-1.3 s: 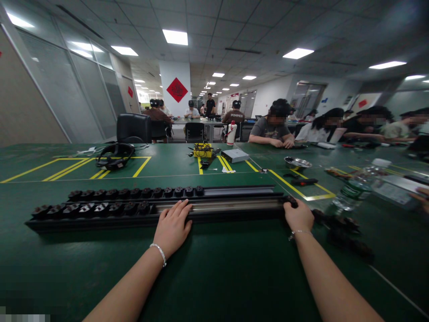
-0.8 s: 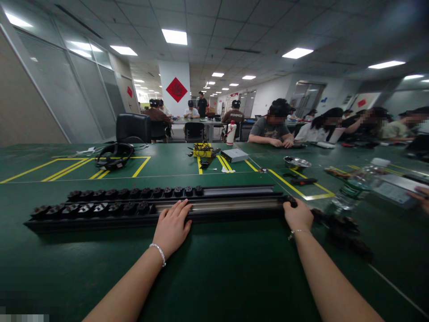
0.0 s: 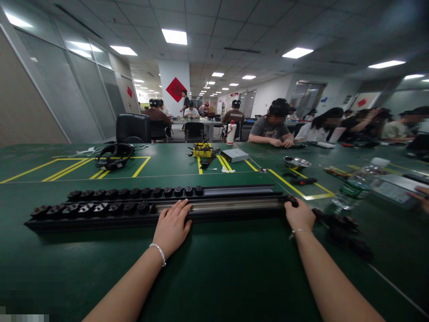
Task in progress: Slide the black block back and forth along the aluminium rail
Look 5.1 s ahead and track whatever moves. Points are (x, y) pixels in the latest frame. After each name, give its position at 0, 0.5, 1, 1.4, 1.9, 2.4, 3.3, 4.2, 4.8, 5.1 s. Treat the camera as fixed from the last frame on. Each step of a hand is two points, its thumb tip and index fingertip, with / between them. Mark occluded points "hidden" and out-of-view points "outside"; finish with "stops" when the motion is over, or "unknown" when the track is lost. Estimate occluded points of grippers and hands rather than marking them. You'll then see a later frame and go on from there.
right hand: (288, 202)/(290, 200) (289, 202)/(289, 201) (289, 202)/(290, 200) (290, 202)/(291, 200) (290, 202)/(291, 200) (290, 202)/(293, 200) (292, 202)/(296, 200) stops

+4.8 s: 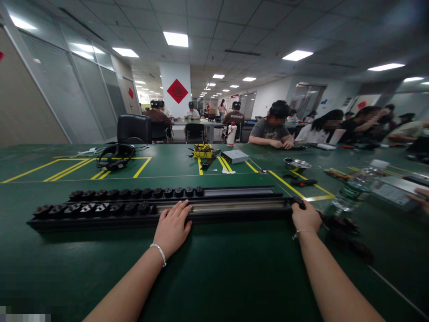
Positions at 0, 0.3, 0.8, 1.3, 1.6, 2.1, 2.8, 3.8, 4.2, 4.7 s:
small black slider block: (301, 204) (301, 204) (302, 204) (303, 204) (303, 204) (307, 205) (309, 205) (311, 209) (312, 211) (311, 213)
right hand: (295, 204)/(298, 202) (296, 204)/(299, 201) (296, 204)/(300, 201) (297, 204)/(301, 201) (297, 204)/(302, 202) (301, 204)/(307, 202) (300, 203)/(308, 203) unknown

